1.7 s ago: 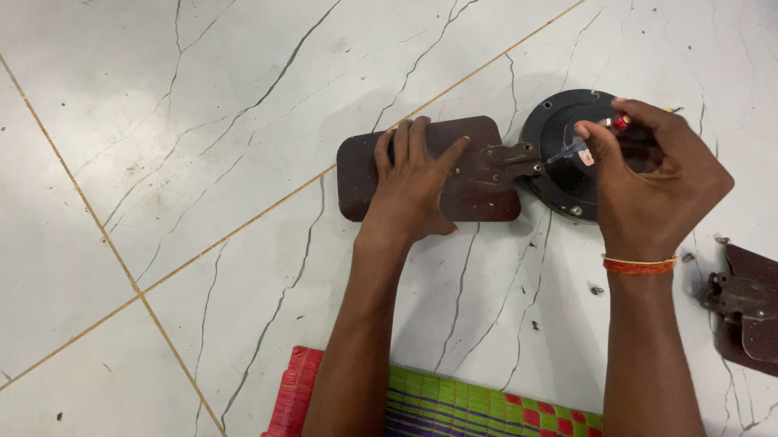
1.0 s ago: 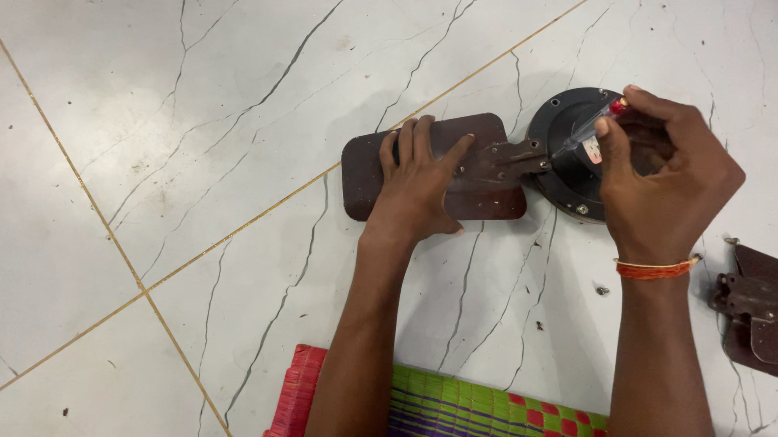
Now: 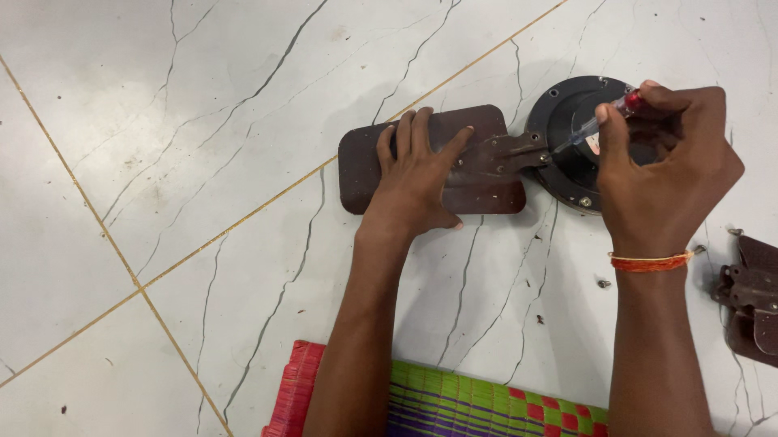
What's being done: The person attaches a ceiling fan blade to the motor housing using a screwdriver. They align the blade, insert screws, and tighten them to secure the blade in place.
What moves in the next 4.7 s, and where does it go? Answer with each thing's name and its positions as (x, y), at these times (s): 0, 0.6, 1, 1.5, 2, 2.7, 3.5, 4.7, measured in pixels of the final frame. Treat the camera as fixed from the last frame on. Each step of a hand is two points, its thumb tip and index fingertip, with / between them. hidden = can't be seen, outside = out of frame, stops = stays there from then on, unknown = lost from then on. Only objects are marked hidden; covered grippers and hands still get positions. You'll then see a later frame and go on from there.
clear screwdriver with red cap: (592, 125) (597, 125) (592, 126) (587, 138) (599, 157) (614, 171) (595, 129) (564, 162)
brown fan blade with metal bracket: (434, 161) (436, 164) (436, 167) (436, 171) (449, 163) (502, 152) stops
left hand: (456, 234)/(471, 129) (458, 233)/(471, 127) (475, 238)/(494, 136) (519, 235)/(543, 150) (524, 226)/(542, 145) (632, 172)/(652, 131) (600, 128)/(619, 99) (595, 124)/(620, 89)
right hand: (609, 112)/(644, 112) (601, 116)/(647, 100) (607, 118)/(634, 108) (594, 115)/(634, 123) (608, 145)/(641, 147) (602, 152)/(626, 131) (526, 199)/(632, 142) (531, 196)/(628, 140)

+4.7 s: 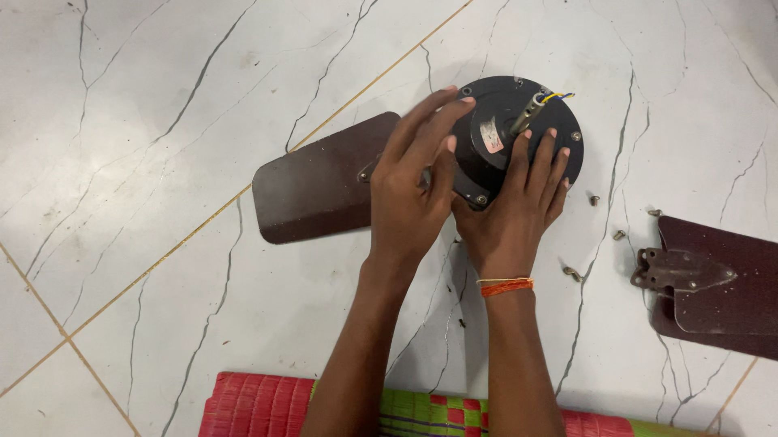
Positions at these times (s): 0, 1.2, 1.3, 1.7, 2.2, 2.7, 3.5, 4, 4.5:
clear screwdriver with red cap: (425, 177) (421, 145) (420, 143) (436, 139) (435, 139) (434, 139) (437, 154) (450, 152) (459, 152)
left hand: (453, 136)/(466, 102) (447, 131)/(446, 108) (440, 125)/(445, 95) (458, 137)/(458, 105) (440, 135)/(461, 101) (456, 136)/(455, 101) (460, 139)/(466, 113) (471, 146)/(478, 112) (480, 152)/(486, 126)
right hand: (443, 196)/(528, 133) (443, 195)/(531, 134) (442, 194)/(531, 132) (443, 190)/(531, 130) (443, 193)/(532, 134) (446, 193)/(529, 132) (492, 172)/(525, 137) (488, 170)/(526, 134) (485, 170)/(528, 134)

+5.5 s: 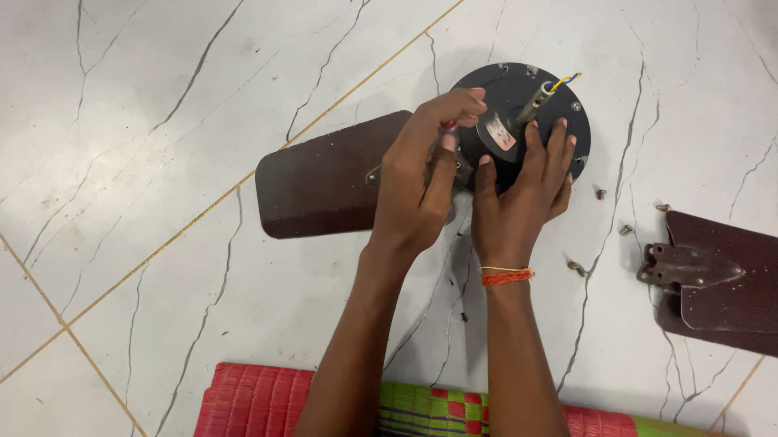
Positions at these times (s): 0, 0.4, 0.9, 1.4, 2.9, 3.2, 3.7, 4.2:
clear screwdriver with red cap: (449, 129) (459, 125) (464, 129) hidden (447, 129) (464, 140) (459, 144) (450, 136)
left hand: (458, 127)/(475, 109) (452, 122)/(475, 94) (456, 126)/(484, 103) (462, 129)/(486, 116) (455, 125)/(473, 118) (482, 143)/(484, 130) (447, 138)/(479, 130) (468, 133)/(474, 114)

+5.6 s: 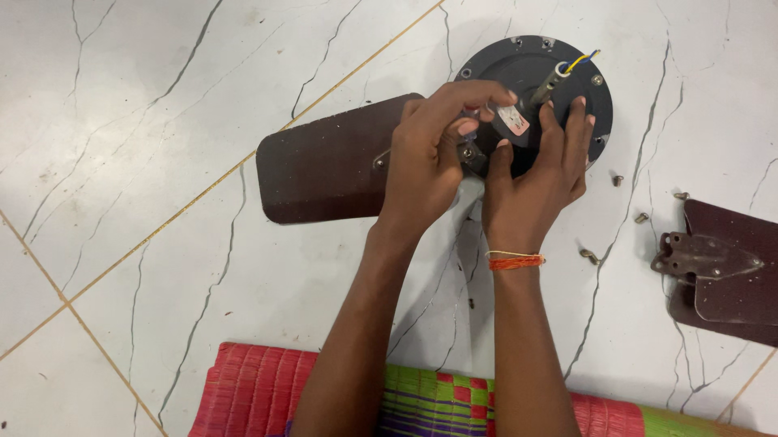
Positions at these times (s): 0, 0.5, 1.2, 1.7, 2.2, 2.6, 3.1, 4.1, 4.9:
clear screwdriver with red cap: (469, 119) (445, 118) (453, 124) (458, 122) (438, 129) (457, 131) (454, 127) (446, 117) hidden
left hand: (470, 108)/(499, 109) (485, 108)/(483, 105) (476, 117)/(494, 107) (492, 129)/(493, 100) (475, 115)/(484, 95) (456, 133)/(494, 105) (466, 117)/(488, 122) (458, 110)/(476, 101) (476, 111)/(497, 99)
right hand: (505, 148)/(546, 107) (503, 149)/(547, 107) (502, 149)/(544, 108) (500, 150)/(542, 109) (501, 149)/(542, 108) (499, 149)/(540, 108) (500, 151)/(538, 109) (500, 151)/(538, 109) (493, 141)/(534, 118)

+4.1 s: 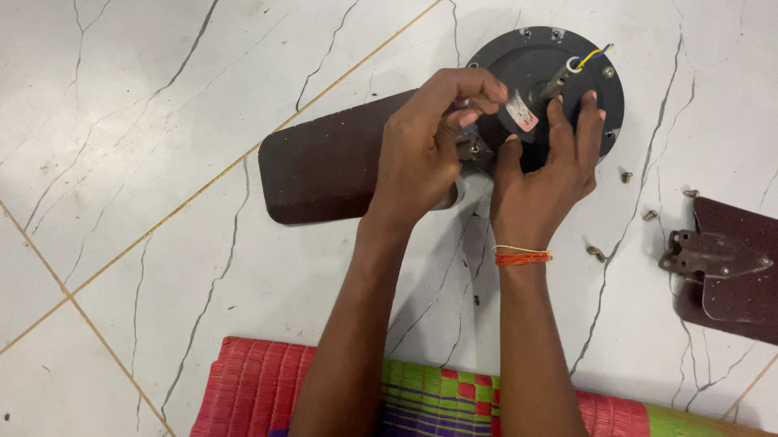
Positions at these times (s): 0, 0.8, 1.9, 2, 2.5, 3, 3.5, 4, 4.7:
clear screwdriver with red cap: (459, 107) hidden (454, 94) (456, 97) (451, 98) (448, 105) (449, 106) (448, 91) (466, 112)
round black fan motor housing: (543, 102) (546, 108) (545, 115) (541, 117) (536, 116) (541, 113) (542, 113) (541, 116) (533, 115)
left hand: (472, 100)/(491, 91) (491, 101)/(513, 89) (459, 95)/(473, 93) (463, 99)/(473, 101) (466, 96)/(471, 87) (444, 92)/(464, 67) (423, 127)/(472, 77) (431, 90)/(433, 37) (468, 100)/(465, 60)
right hand: (511, 145)/(552, 102) (504, 134)/(547, 111) (508, 134)/(527, 117) (508, 131)/(529, 116) (504, 142)/(527, 115) (510, 146)/(523, 121) (507, 146)/(523, 121) (514, 140)/(530, 119) (578, 129)/(586, 108)

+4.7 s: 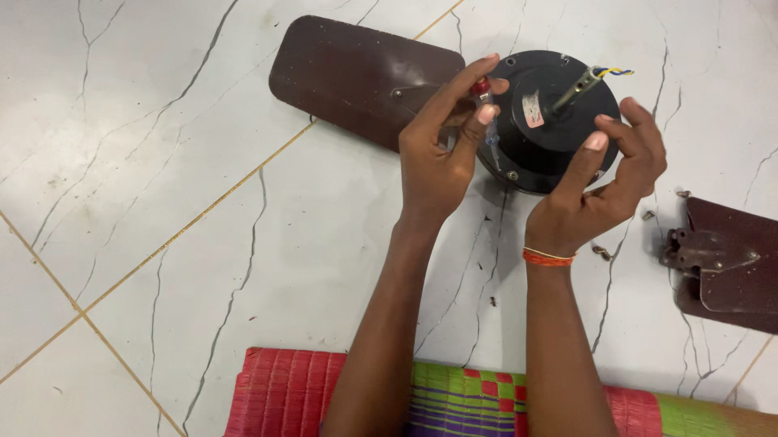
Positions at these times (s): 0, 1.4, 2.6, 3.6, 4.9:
clear screwdriver with red cap: (489, 121) (577, 151) (591, 152) (547, 143) (548, 115)
brown fan blade with metal bracket: (367, 83) (370, 105) (358, 120) stops
round black fan motor housing: (550, 123) (547, 123) (536, 117) stops
left hand: (492, 110)/(487, 73) (368, 135)/(302, 125) (507, 183)/(521, 121) (512, 199)/(494, 125) (587, 249)/(633, 192)
right hand: (594, 133)/(599, 114) (573, 161)/(567, 168) (573, 159)/(590, 169) (568, 164)/(572, 136) (657, 222)/(666, 196)

